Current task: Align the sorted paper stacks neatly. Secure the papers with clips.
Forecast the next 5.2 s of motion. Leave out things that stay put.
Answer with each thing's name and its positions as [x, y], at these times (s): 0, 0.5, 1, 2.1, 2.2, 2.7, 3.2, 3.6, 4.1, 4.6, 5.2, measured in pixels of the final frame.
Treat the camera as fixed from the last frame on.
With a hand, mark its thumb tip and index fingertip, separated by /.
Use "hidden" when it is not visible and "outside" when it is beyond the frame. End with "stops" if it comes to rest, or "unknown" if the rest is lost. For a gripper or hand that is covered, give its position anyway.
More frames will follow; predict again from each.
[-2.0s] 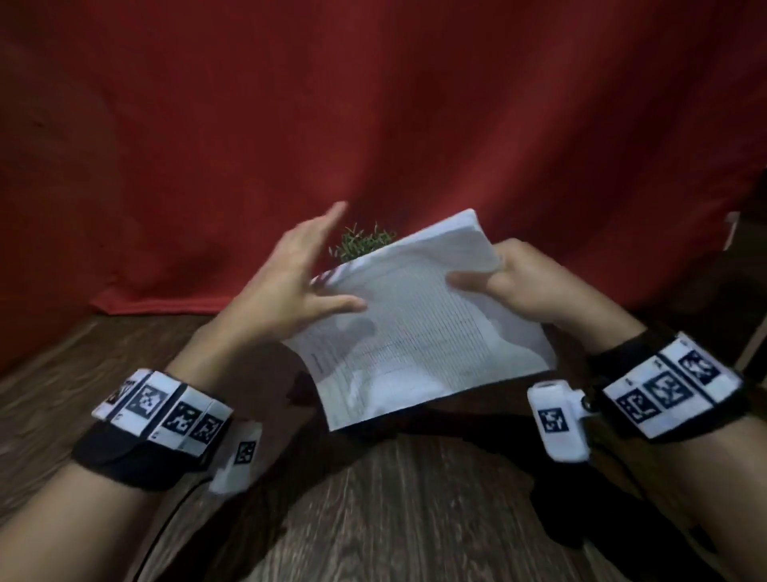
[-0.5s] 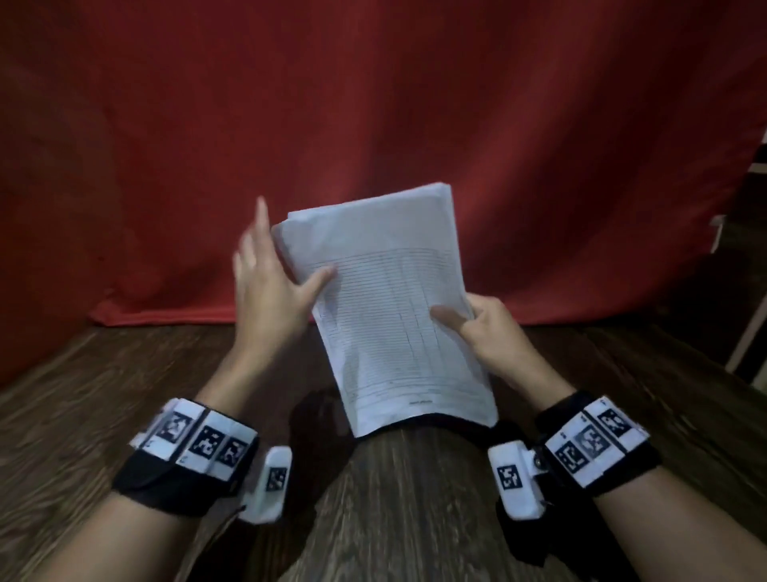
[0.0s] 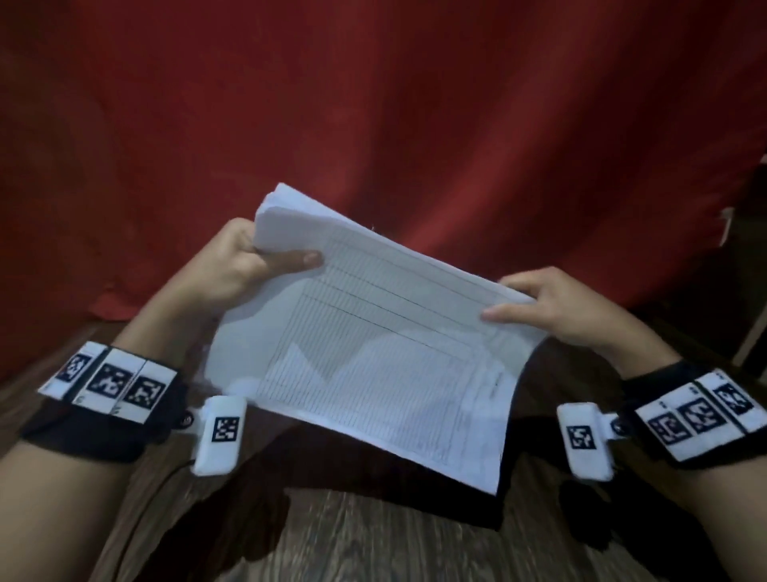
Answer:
stack of white printed forms: [374, 342] [396, 311] [390, 332] [400, 323] [404, 319] [392, 326] [392, 324] [391, 325] [393, 329] [391, 454] [378, 406]
left hand: [318, 259]/[325, 257] [308, 268]/[309, 274] [325, 318]/[320, 316] [356, 275]/[362, 268] [364, 277]/[365, 274] [336, 231]/[318, 196] [337, 259]/[342, 256] [326, 265]/[340, 267] [317, 274]/[333, 284] [320, 399]/[319, 411] [313, 381]/[317, 385]
right hand: [479, 313]/[481, 310] [486, 281]/[484, 276] [461, 328]/[461, 321] [464, 239]/[455, 232] [459, 248]/[458, 240] [452, 237]/[472, 203] [439, 272]/[440, 264] [455, 280]/[448, 283] [453, 297]/[445, 289] [446, 398]/[444, 401] [447, 365]/[446, 370]

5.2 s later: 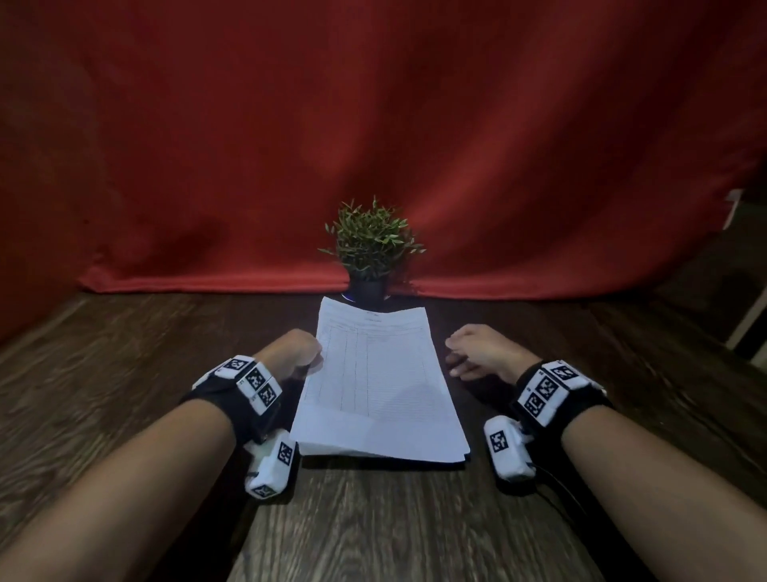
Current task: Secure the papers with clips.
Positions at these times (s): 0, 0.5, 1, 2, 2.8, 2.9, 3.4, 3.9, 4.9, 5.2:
black binder clip: [719, 504] [719, 504] [694, 475] [382, 236] [378, 256] [379, 254] [373, 249] [372, 253] [392, 362] [396, 354]
right hand: [448, 342]/[447, 347] [650, 451]/[662, 436] [654, 459]/[667, 453] [390, 227]/[390, 240] [387, 239]/[377, 251] [388, 234]/[381, 251] [388, 226]/[384, 256] [371, 241]/[382, 241] [378, 348]/[401, 366] [391, 352]/[400, 364]

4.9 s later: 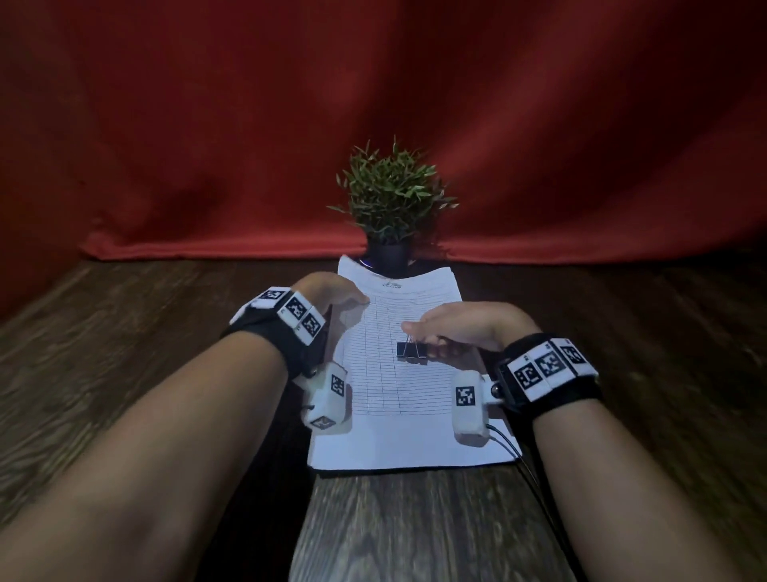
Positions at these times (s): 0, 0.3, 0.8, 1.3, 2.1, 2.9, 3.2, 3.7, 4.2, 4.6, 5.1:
stack of white printed forms: [403, 366] [403, 365] [421, 268] [414, 233] [414, 235] [422, 204] [415, 233] [412, 235] [410, 236] [406, 234] [390, 235]
black binder clip: [412, 350] [414, 341] [493, 175] [499, 152] [507, 150] [486, 153] [481, 206] [473, 209] [482, 201] [523, 119] [336, 3]
left hand: [367, 299]/[348, 305] [366, 292]/[364, 293] [372, 197]/[359, 168] [329, 153]/[307, 142] [318, 135]/[289, 64] [341, 165]/[354, 172] [344, 188]/[354, 183] [306, 149]/[265, 80] [303, 154]/[301, 78] [308, 132]/[298, 96] [308, 114]/[310, 118]
right hand: [398, 326]/[425, 348] [413, 332]/[424, 345] [508, 165]/[495, 172] [525, 133]/[511, 126] [530, 136]/[514, 127] [501, 170]/[502, 137] [497, 211]/[487, 186] [494, 203]/[476, 181] [504, 194]/[489, 177] [528, 134]/[540, 105] outside

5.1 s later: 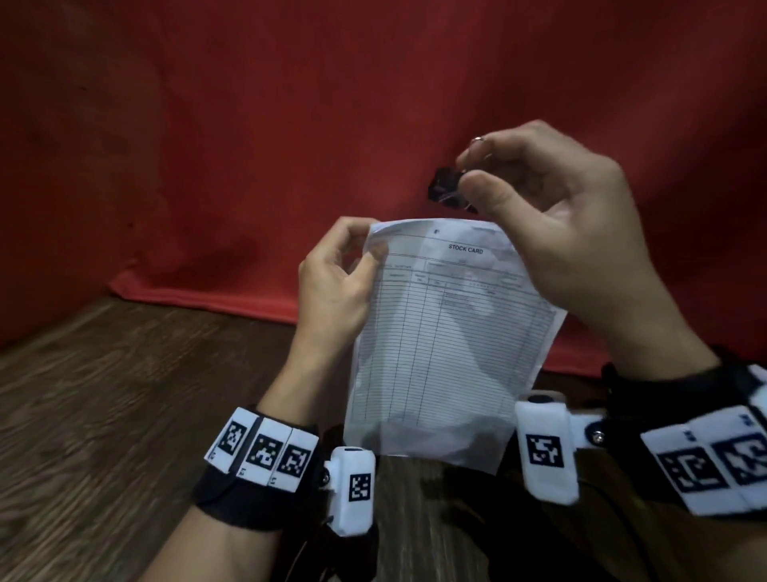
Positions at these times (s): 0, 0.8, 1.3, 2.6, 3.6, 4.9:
stack of white printed forms: [446, 346] [435, 345] [431, 346] [422, 352] [444, 333] [420, 455]
black binder clip: [449, 187] [394, 226] [393, 228] [378, 239] [349, 205] [378, 364]
left hand: [389, 235]/[387, 237] [384, 237]/[373, 226] [384, 244]/[377, 203] [399, 233]/[401, 216] [359, 223]/[369, 213] [395, 443]/[364, 426]
right hand: [470, 175]/[467, 167] [396, 207]/[397, 210] [398, 209]/[395, 212] [401, 253]/[407, 252] [521, 297]/[540, 269] [470, 461]/[483, 454]

